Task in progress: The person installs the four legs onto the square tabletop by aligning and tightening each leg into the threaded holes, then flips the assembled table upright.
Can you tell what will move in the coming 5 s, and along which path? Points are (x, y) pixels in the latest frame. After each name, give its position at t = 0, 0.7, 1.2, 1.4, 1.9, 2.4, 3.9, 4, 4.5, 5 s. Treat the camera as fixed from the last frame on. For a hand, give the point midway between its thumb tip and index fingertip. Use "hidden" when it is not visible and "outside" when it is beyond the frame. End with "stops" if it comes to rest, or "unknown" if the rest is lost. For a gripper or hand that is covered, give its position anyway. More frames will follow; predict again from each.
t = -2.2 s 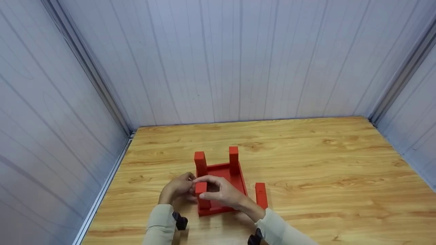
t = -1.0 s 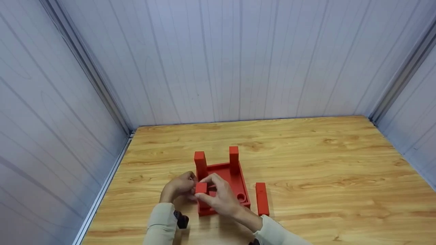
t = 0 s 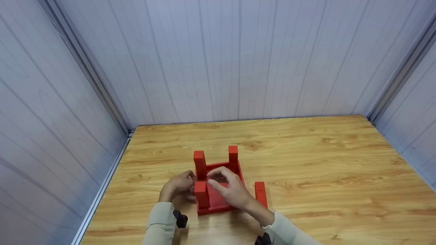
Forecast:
red table leg: (261, 198) (261, 198) (261, 198) (261, 198) (261, 198) (261, 198) (262, 196) (262, 194) (261, 183) (255, 177)
right hand: (206, 177) (225, 174) (239, 172) (243, 172) (253, 171) (257, 178) (255, 181) (255, 179) (256, 168) (252, 162)

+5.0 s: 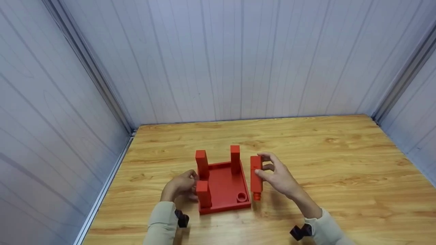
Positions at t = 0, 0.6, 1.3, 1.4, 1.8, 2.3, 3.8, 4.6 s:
red table leg: (256, 177) (245, 177) (242, 181) (242, 182) (241, 185) stops
right hand: (254, 161) (244, 164) (239, 172) (239, 173) (237, 177) (233, 179) (237, 181) (235, 177)

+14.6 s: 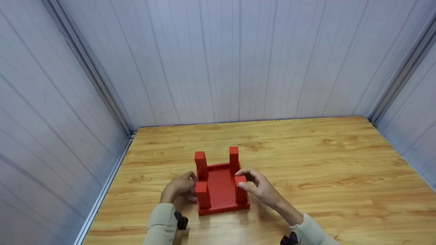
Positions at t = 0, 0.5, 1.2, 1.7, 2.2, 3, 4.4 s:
right hand: (236, 178) (235, 178) (236, 179) (235, 180) (235, 180) (235, 180) (249, 165)

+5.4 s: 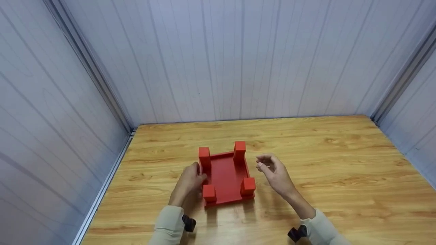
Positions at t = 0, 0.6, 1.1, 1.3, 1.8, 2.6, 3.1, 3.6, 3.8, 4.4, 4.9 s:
red square tabletop: (227, 179) (228, 173) (232, 174) (232, 174) (235, 165) (236, 161) (237, 162) (237, 163) (240, 161) (243, 162) (243, 169)
red table leg: (210, 195) (211, 199) (213, 203) (212, 204) (214, 200) (221, 183) (222, 184) (222, 186) (225, 184) (228, 184) hidden
red table leg: (248, 187) (251, 196) (252, 203) (252, 203) (253, 202) (251, 188) (251, 187) (251, 188) (253, 186) (256, 186) hidden
left hand: (202, 172) (204, 164) (207, 163) (208, 163) (208, 159) (205, 161) (206, 164) (201, 165) stops
right hand: (255, 159) (253, 162) (251, 165) (251, 165) (255, 161) (258, 162) (259, 162) (260, 164) (262, 163) (264, 164) (265, 171)

